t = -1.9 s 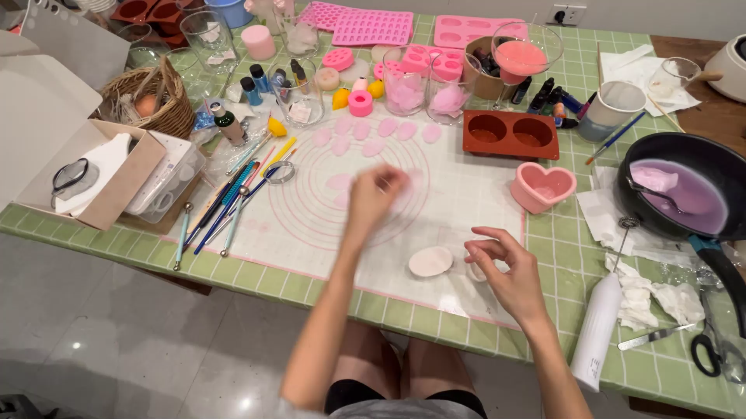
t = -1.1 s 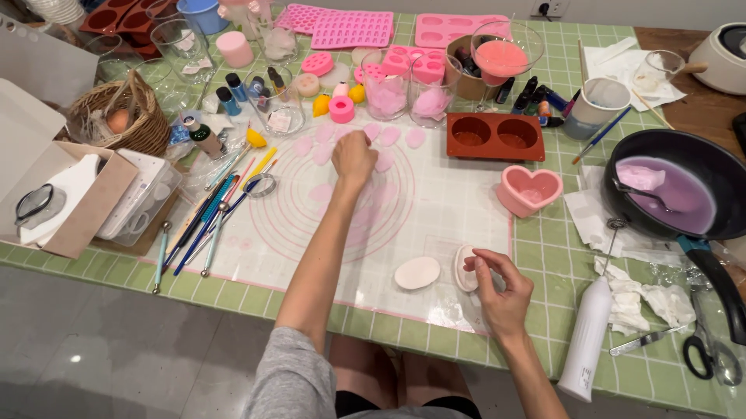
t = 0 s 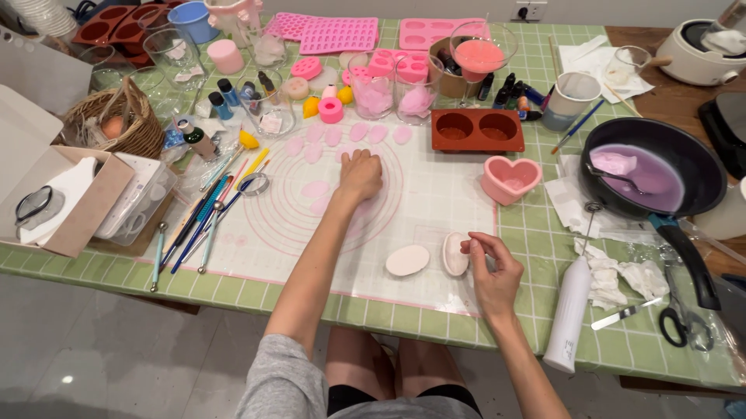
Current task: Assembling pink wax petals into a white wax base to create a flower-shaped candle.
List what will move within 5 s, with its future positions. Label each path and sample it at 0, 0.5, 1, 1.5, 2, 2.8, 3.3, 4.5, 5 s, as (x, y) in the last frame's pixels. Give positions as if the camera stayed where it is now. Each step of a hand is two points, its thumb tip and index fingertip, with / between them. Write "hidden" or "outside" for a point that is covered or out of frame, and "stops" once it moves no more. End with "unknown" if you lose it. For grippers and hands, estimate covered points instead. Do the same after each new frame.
pink wax petal: hidden hidden (418, 224) (453, 267) (455, 267) stops
left hand: (372, 176)/(374, 171) (376, 177)/(374, 176) (414, 204)/(414, 203) (454, 250)/(452, 251) (450, 260)/(461, 244) (450, 260)/(463, 238) (454, 256)/(467, 234) (449, 246)/(457, 229) (452, 252)/(469, 240)
right hand: (473, 243)/(470, 235) (433, 284)/(467, 227) (440, 294)/(469, 238) (440, 301)/(469, 241) (440, 301)/(472, 238) (441, 299)/(472, 238) (441, 299)/(472, 242) (442, 298)/(463, 253) (442, 300)/(470, 246)

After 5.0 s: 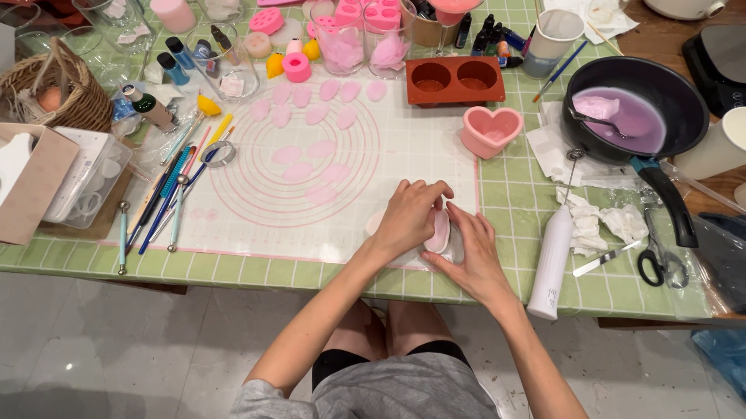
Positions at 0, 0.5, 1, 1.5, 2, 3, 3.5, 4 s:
white oval petal mold, convex half: (374, 223) (374, 223) (374, 223) hidden hidden (440, 217) (439, 223) (437, 223)
left hand: (431, 212)/(448, 199) (427, 214)/(447, 197) (427, 214)/(447, 198) (423, 229)/(443, 214) (419, 236)/(435, 227) (457, 226)/(433, 202) (439, 214)/(426, 202) (442, 233)/(428, 210)
right hand: (423, 261)/(449, 205) (422, 260)/(450, 205) (423, 261)/(450, 205) (428, 260)/(450, 204) (427, 261)/(449, 205) (462, 248)/(463, 196) (467, 219)/(465, 195) (440, 226)/(452, 205)

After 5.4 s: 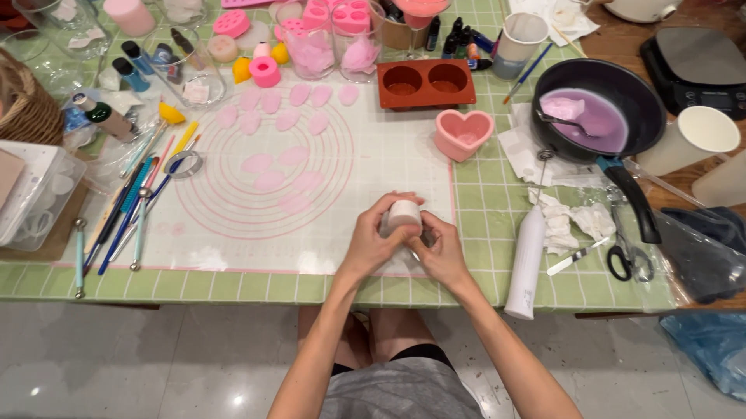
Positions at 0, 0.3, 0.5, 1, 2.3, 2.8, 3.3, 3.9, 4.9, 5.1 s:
left hand: (415, 224)/(414, 205) (416, 223)/(411, 213) (411, 228)/(409, 215) (402, 214)/(413, 207) (417, 219)/(412, 212) (420, 226)/(413, 207) (401, 233)/(398, 210) (422, 249)/(406, 229) (405, 222)/(408, 214) (410, 221)/(406, 216)
right hand: (402, 236)/(403, 223) (401, 237)/(400, 221) (402, 239)/(402, 225) (401, 239)/(400, 224) (404, 232)/(402, 219) (405, 232)/(403, 221) (385, 253)/(396, 207) (434, 221)/(418, 205) (428, 216)/(420, 202) (420, 216)/(416, 200)

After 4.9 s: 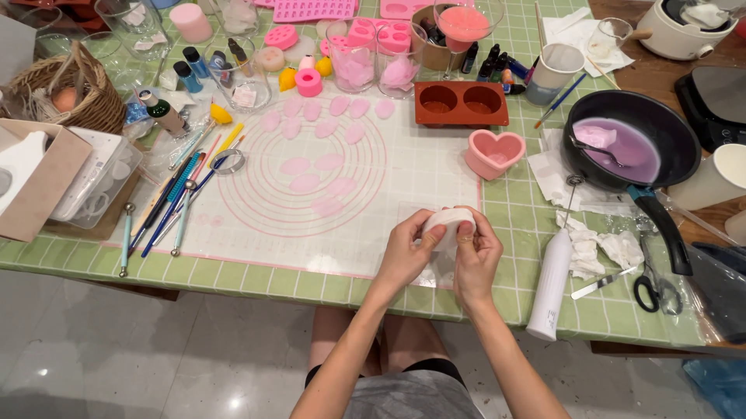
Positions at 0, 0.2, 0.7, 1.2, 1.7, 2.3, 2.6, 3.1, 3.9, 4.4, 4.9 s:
white oval petal mold, convex half: (449, 221) (442, 219) (456, 233) (449, 236) (441, 238) (444, 237) (448, 236) (459, 226) (411, 212) (412, 219) (414, 227)
white oval petal mold, hollow half: (449, 213) (444, 211) (457, 223) (446, 225) (439, 228) (444, 224) (448, 220) (467, 214) (452, 224) (449, 226) (451, 229)
left hand: (442, 226)/(445, 220) (447, 226)/(443, 221) (452, 247)/(453, 226) (456, 249)/(445, 225) (451, 248)/(446, 234) (445, 246)/(450, 228) (447, 248)/(454, 228) (456, 248)/(449, 206) (413, 235)/(395, 212) (440, 217)/(435, 212) (432, 214)/(428, 215)
right hand: (466, 223)/(457, 209) (458, 222)/(453, 207) (483, 231)/(471, 212) (470, 230)/(456, 213) (467, 230)/(450, 218) (473, 223)/(457, 213) (480, 223)/(463, 213) (484, 218)/(470, 210) (469, 221)/(450, 210) (465, 225)/(454, 217) (469, 226)/(453, 224)

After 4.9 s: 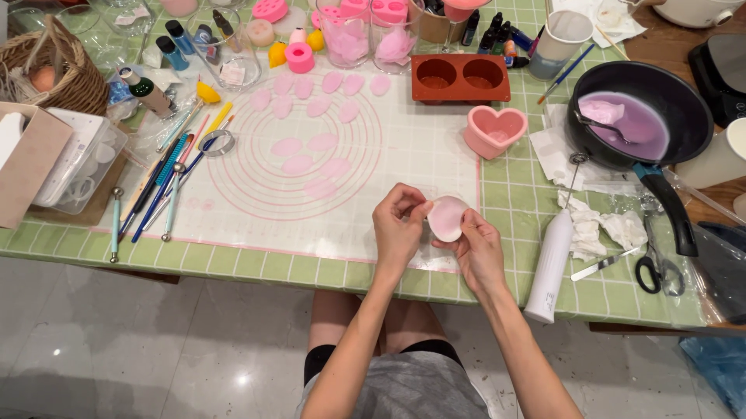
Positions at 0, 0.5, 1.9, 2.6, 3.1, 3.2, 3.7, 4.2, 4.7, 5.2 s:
white oval petal mold, hollow half: (446, 219) (447, 223) (445, 220) (446, 217) (439, 233) stops
pink wax petal: (446, 218) (447, 222) (446, 218) (447, 215) (424, 202) (427, 201) (440, 210) (445, 212) (448, 208) (449, 207)
left hand: (427, 203)/(423, 204) (425, 210)/(431, 205) (439, 216)/(437, 212) (444, 221)/(443, 212) (415, 191)/(419, 183) (418, 194)/(422, 184) (434, 201)/(437, 192) (437, 200)/(438, 191) (440, 198)/(440, 198) (444, 208)/(443, 205)
right hand: (465, 215)/(450, 212) (471, 215)/(454, 221) (459, 217)/(454, 207) (463, 218)/(457, 205) (448, 221)/(452, 211) (452, 217)/(462, 207) (447, 220)/(444, 210) (449, 214)/(444, 206) (453, 214)/(452, 205) (456, 213)/(456, 204)

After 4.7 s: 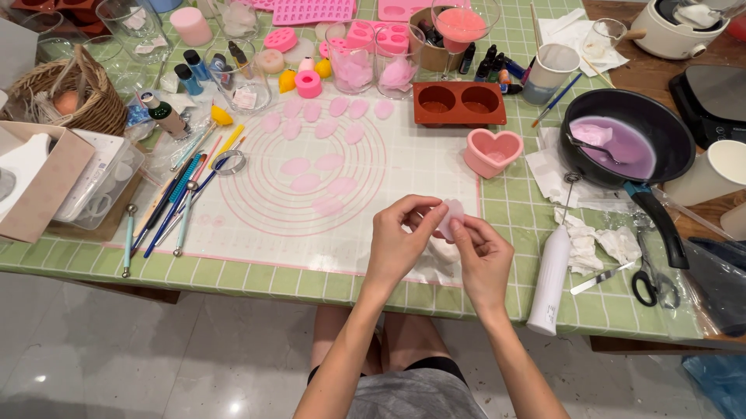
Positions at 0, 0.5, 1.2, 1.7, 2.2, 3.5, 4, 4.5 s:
pink wax petal: (450, 220) (451, 219) (448, 207) (445, 211) (441, 211) (378, 126) (379, 129) hidden
left hand: (443, 210)/(443, 210) (447, 219)/(446, 216) (443, 215)/(439, 213) (438, 211)/(435, 208) (430, 207)/(428, 198) (372, 125)/(371, 125) (381, 128)/(373, 125) (383, 132)/(378, 131)
right hand: (455, 226)/(453, 218) (458, 224)/(457, 216) (445, 229)/(448, 213) (452, 212)/(452, 198) (457, 212)/(456, 200) (460, 223)/(455, 215) stops

